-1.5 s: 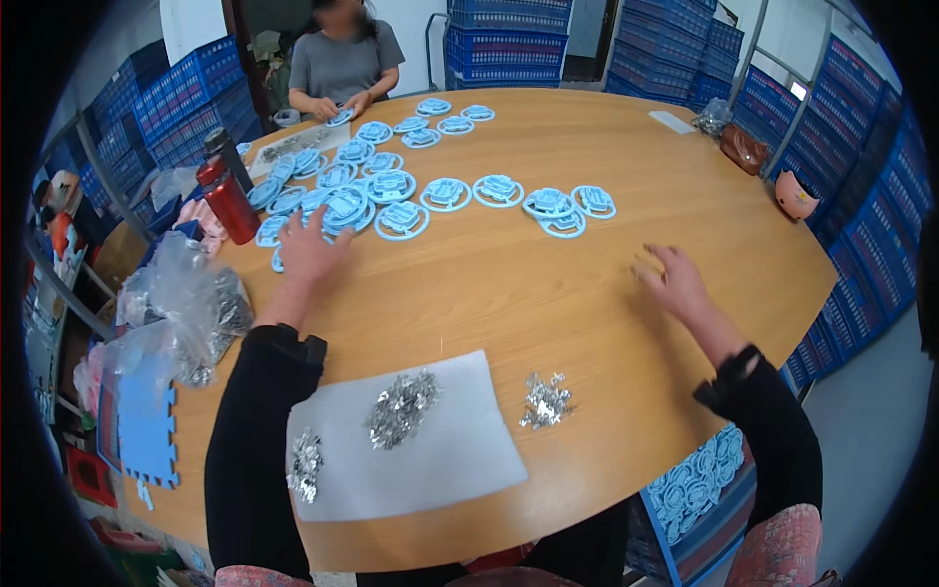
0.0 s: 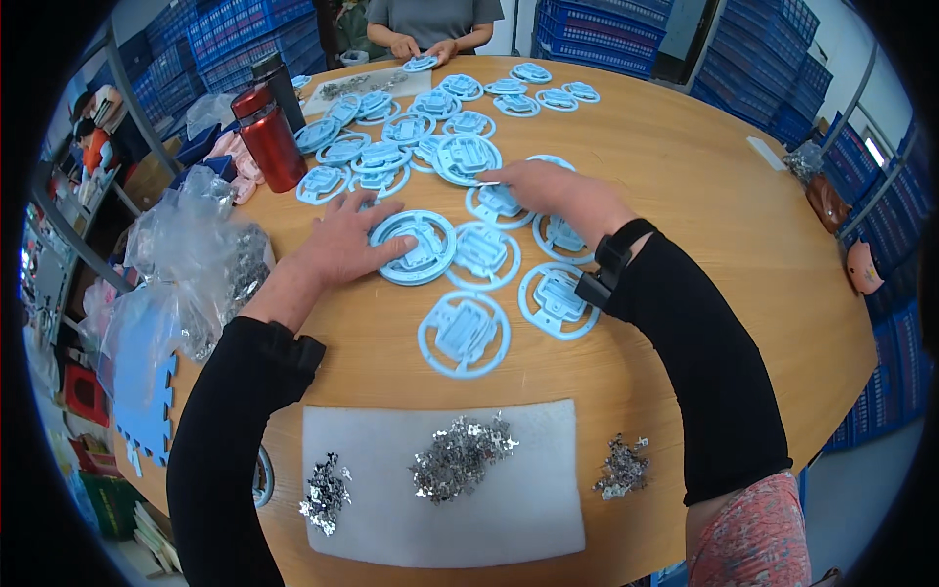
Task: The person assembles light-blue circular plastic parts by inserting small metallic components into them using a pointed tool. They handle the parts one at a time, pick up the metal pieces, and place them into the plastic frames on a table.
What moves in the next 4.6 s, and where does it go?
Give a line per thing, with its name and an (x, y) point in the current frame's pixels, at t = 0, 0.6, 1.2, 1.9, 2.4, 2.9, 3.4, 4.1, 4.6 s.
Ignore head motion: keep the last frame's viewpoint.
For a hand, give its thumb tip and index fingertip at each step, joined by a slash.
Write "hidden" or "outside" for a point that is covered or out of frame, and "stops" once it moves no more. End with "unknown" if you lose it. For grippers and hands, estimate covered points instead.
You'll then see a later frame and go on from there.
light-blue plastic wheel: (464, 333) (464, 333) (464, 333) (464, 333) (464, 333) (464, 333) (464, 333) (461, 354) (460, 377)
light-blue plastic wheel: (565, 235) (596, 279) (593, 272) stops
stack of light-blue plastic wheels: (412, 245) (397, 274) stops
light-blue plastic wheel: (500, 203) (488, 264) stops
light-blue plastic wheel: (547, 172) (547, 221) stops
white foam mat: (443, 484) (443, 484) (436, 520) (438, 506) (447, 495) (431, 490) (444, 501) (445, 505) (443, 496)
thin pointed metal tool: hidden hidden hidden hidden hidden hidden (521, 491) (531, 496) (539, 500)
left hand: (409, 248)/(397, 209) (436, 452)/(455, 422) outside (491, 575)/(495, 567) (508, 567)/(503, 557) (511, 585)/(511, 564) (524, 586)/(522, 563) outside/(517, 567) (511, 584)/(516, 565)
right hand: (520, 187)/(483, 181) (628, 318)/(599, 301) (545, 472)/(528, 452) (531, 410)/(531, 393) (543, 432)/(543, 423) (542, 409)/(552, 399) (538, 515)/(533, 497) (483, 384)/(472, 352) (543, 507)/(528, 494)

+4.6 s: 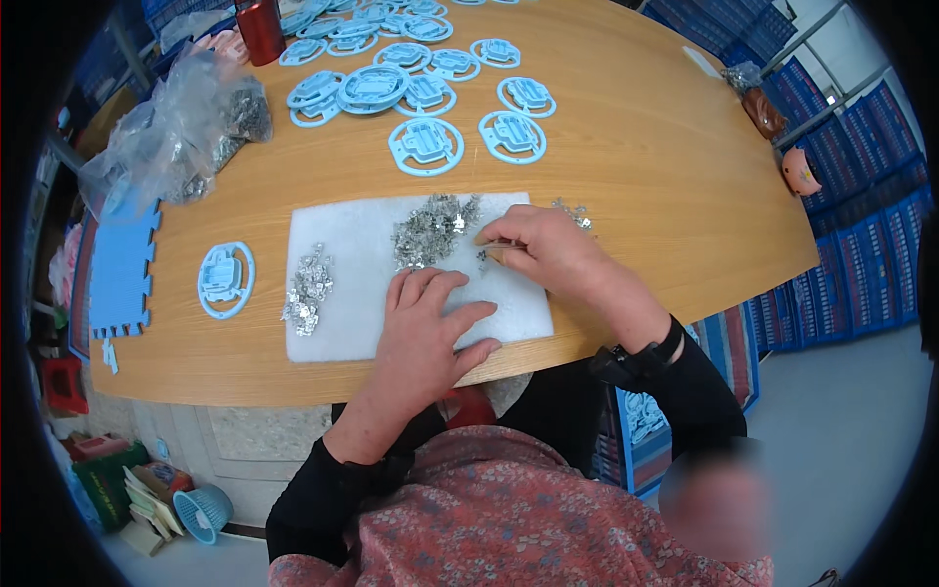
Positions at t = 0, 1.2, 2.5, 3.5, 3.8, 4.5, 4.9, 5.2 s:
thin pointed metal tool: (499, 245) (537, 261) hidden hidden (568, 264) (548, 264) (533, 261) (529, 267)
left hand: (488, 345)/(489, 311) (498, 259)/(513, 273) (494, 252)/(500, 262) (410, 251)/(419, 245) (264, 286)/(266, 265) (202, 228)/(204, 217) (421, 150)/(401, 118) (437, 165)/(413, 132)
right hand: (504, 252)/(489, 240) (531, 274)/(538, 267) (523, 265)/(527, 256) (526, 269)/(520, 272) (528, 282)/(525, 284) (512, 282)/(509, 286) (496, 292)/(494, 294) (494, 293)/(493, 296)

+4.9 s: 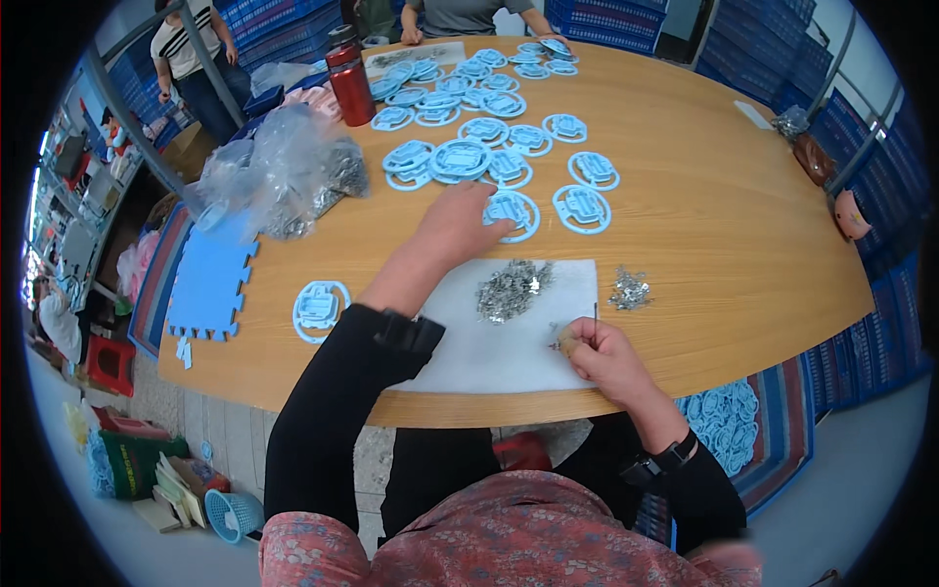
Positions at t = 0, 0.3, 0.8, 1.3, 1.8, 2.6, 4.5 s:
light-blue plastic wheel: (508, 216) (512, 218) (510, 238) (528, 320) (530, 320) (528, 321) (533, 385)
thin pointed metal tool: (596, 321) (592, 326) (625, 310) (608, 310) (608, 326) (605, 325) (564, 346)
left hand: (505, 222)/(488, 192) (518, 234)/(498, 204) (505, 270)/(484, 211) (527, 351)/(511, 288) (512, 332)/(502, 296) (515, 328)/(510, 289) (530, 377)/(529, 339)
right hand: (562, 347)/(561, 348) (561, 347)/(560, 350) (587, 328)/(583, 329) (570, 331)/(558, 324) (573, 347)/(566, 347) (569, 346)/(563, 346) (558, 356)/(557, 345)

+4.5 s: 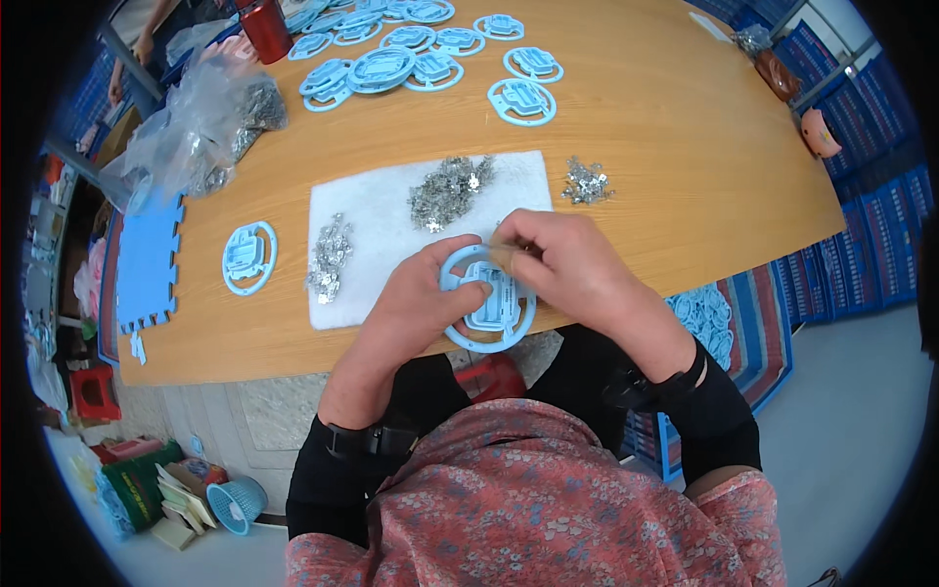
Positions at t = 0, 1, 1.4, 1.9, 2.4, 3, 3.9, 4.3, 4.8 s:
light-blue plastic wheel: (487, 298) (502, 317) (460, 286) (538, 178) (485, 187) (466, 164) (480, 185) (490, 184) (523, 191)
thin pointed metal tool: (516, 247) (565, 254) (582, 252) (676, 222) (671, 234) (638, 201) (566, 140) (608, 137) (602, 154)
left hand: (481, 290)/(475, 247) (481, 307)/(497, 233) (459, 258)/(489, 243) (508, 142)/(543, 145) (480, 162)/(516, 155) (463, 152)/(504, 142) (479, 156)/(519, 163) (486, 158)/(522, 161) (490, 156)/(510, 157)
right hand: (510, 259)/(508, 247) (517, 273)/(512, 281) (535, 249)/(520, 257) (658, 198)/(633, 208) (661, 211)/(638, 218) (655, 195)/(638, 206) (512, 172)/(522, 166) (562, 141)/(549, 147) (549, 162)/(537, 160)

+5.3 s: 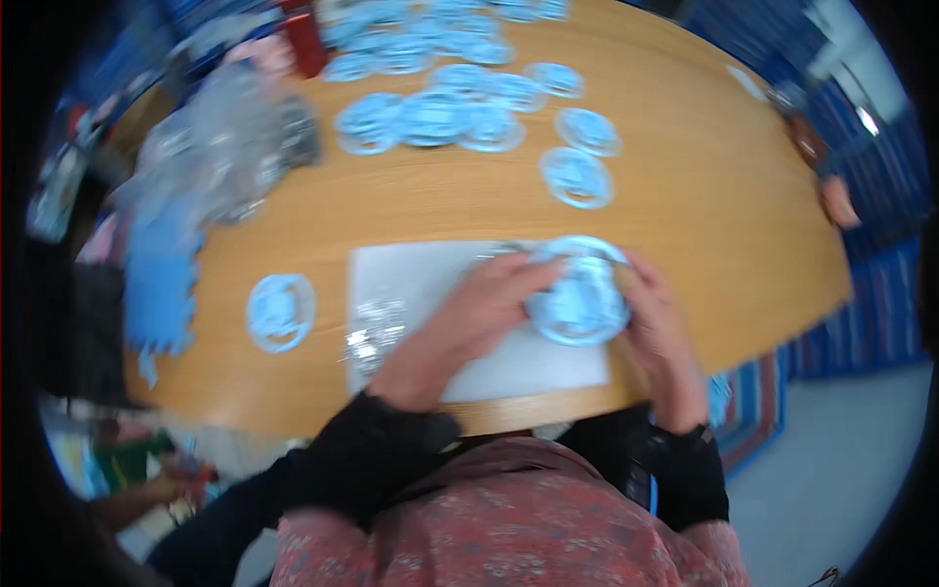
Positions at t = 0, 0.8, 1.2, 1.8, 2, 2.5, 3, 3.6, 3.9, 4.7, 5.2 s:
light-blue plastic wheel: (578, 291) (580, 275) (583, 272) (568, 254) (566, 251) (557, 248) (549, 242) stops
thin pointed metal tool: (662, 270) (660, 265) (687, 279) (713, 294) hidden hidden hidden hidden hidden hidden hidden
left hand: (556, 259)/(572, 270) (547, 235)/(579, 252) (568, 252)/(585, 251) (565, 241)/(581, 240) (563, 242)/(578, 241) (550, 238)/(565, 232) (520, 231)/(544, 216) (520, 232)/(542, 211) (519, 231)/(542, 211) (522, 234)/(542, 216) (526, 232)/(549, 215)
right hand: (614, 263)/(601, 250) (619, 256)/(604, 248) (620, 257)/(610, 240) (698, 275)/(683, 273) (693, 287)/(678, 288) (688, 288)/(672, 297) stops

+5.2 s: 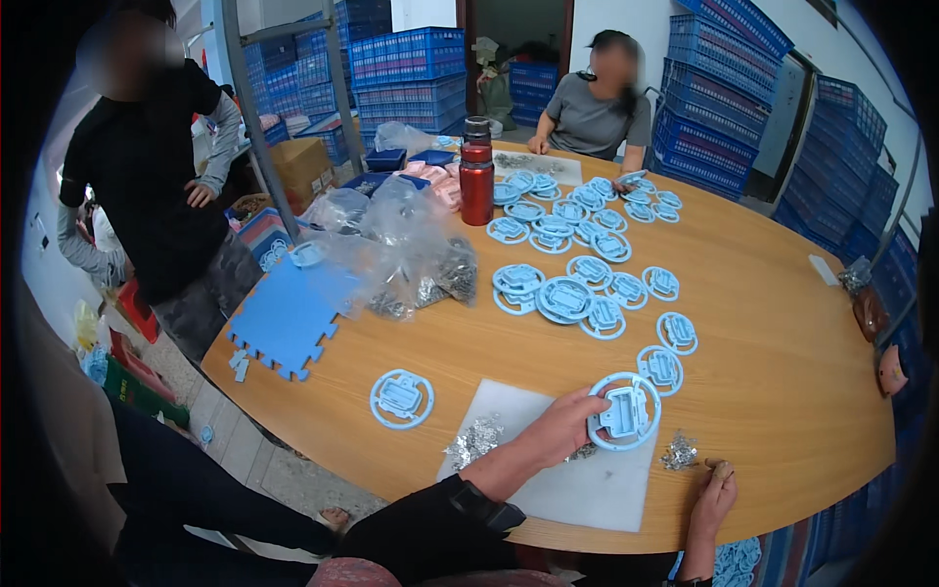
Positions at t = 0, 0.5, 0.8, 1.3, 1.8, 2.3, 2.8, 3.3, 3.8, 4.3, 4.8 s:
right hand: (724, 465)/(708, 471) (725, 465)/(708, 469) (726, 464)/(709, 468) (726, 465)/(709, 468) (725, 464)/(709, 468) (725, 464)/(709, 467) (727, 463)/(710, 468) (727, 465)/(711, 468) (729, 465)/(713, 467) (731, 464)/(717, 462) (695, 438)/(688, 431)

